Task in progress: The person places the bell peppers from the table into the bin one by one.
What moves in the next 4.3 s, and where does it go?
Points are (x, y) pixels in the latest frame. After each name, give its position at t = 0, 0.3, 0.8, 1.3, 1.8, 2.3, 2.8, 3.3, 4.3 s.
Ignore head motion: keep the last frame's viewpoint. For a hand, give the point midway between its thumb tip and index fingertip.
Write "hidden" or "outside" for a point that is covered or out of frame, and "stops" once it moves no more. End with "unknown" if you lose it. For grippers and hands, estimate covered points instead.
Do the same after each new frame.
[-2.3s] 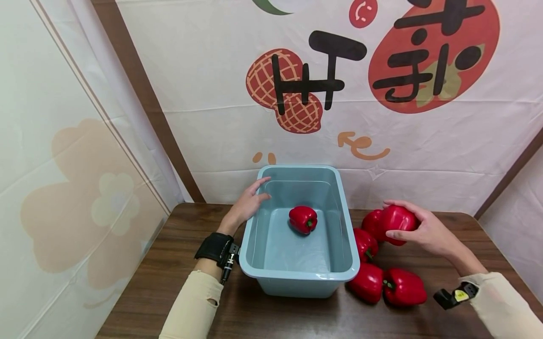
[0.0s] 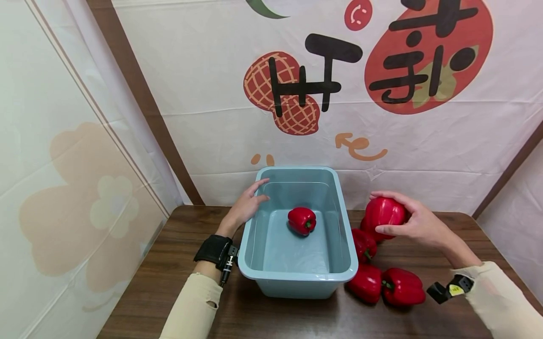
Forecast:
red bell pepper: (385, 217) (384, 216) (381, 215) (375, 212) (366, 210) (360, 209) (354, 206) (342, 209) (328, 218)
right hand: (365, 211) (364, 210) (360, 209) (354, 208) (346, 205) (340, 204) (333, 202) (323, 206) (307, 215)

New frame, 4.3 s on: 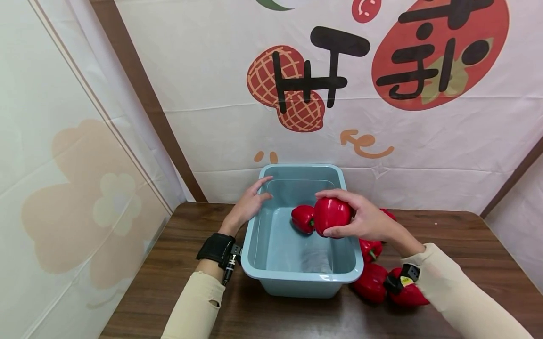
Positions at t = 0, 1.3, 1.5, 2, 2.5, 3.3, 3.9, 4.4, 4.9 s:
red bell pepper: (333, 217) (323, 223) (321, 224) (319, 226) (320, 227) (320, 231) (318, 235) stops
right hand: (311, 214) (301, 222) (299, 223) (298, 226) (298, 227) (295, 228) (294, 231) (294, 228) (296, 226)

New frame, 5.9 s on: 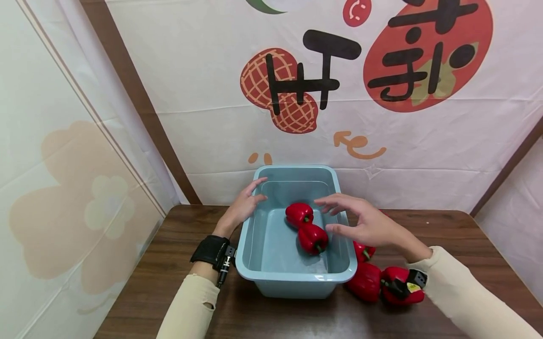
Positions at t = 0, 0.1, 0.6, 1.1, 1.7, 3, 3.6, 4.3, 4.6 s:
right hand: (312, 217) (319, 216) (356, 225) (380, 257) (384, 270) (379, 272) (377, 274) stops

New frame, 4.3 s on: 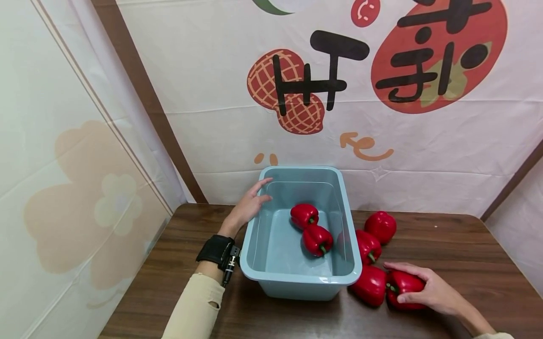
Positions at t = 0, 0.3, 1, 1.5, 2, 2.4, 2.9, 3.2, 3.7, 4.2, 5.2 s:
red bell pepper: (406, 290) (406, 291) (406, 290) (411, 277) (414, 262) (411, 251) (409, 239) (408, 235) (404, 231) (394, 226) (380, 223)
right hand: (381, 278) (381, 279) (381, 278) (386, 265) (388, 251) (385, 240) (382, 230) (380, 226) (377, 222) (368, 218) (354, 216)

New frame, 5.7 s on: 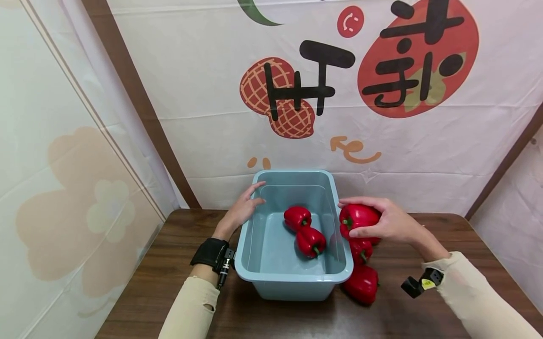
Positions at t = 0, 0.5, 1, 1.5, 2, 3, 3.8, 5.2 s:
red bell pepper: (360, 222) (352, 222) (347, 220) (336, 221) (330, 218) (321, 209) (315, 208) (309, 214)
right hand: (336, 217) (328, 218) (323, 217) (312, 217) (305, 214) (296, 207) (290, 204) (284, 214)

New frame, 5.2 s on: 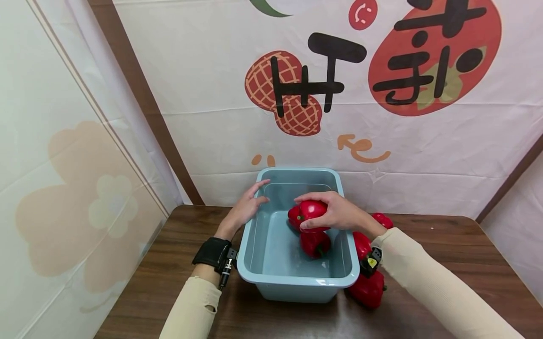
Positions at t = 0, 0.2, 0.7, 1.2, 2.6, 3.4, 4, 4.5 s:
red bell pepper: (314, 215) (314, 215) (312, 217) (311, 219) (280, 242) stops
right hand: (288, 213) (288, 214) (288, 216) (287, 219) (295, 213) (319, 209) (345, 217) (347, 236)

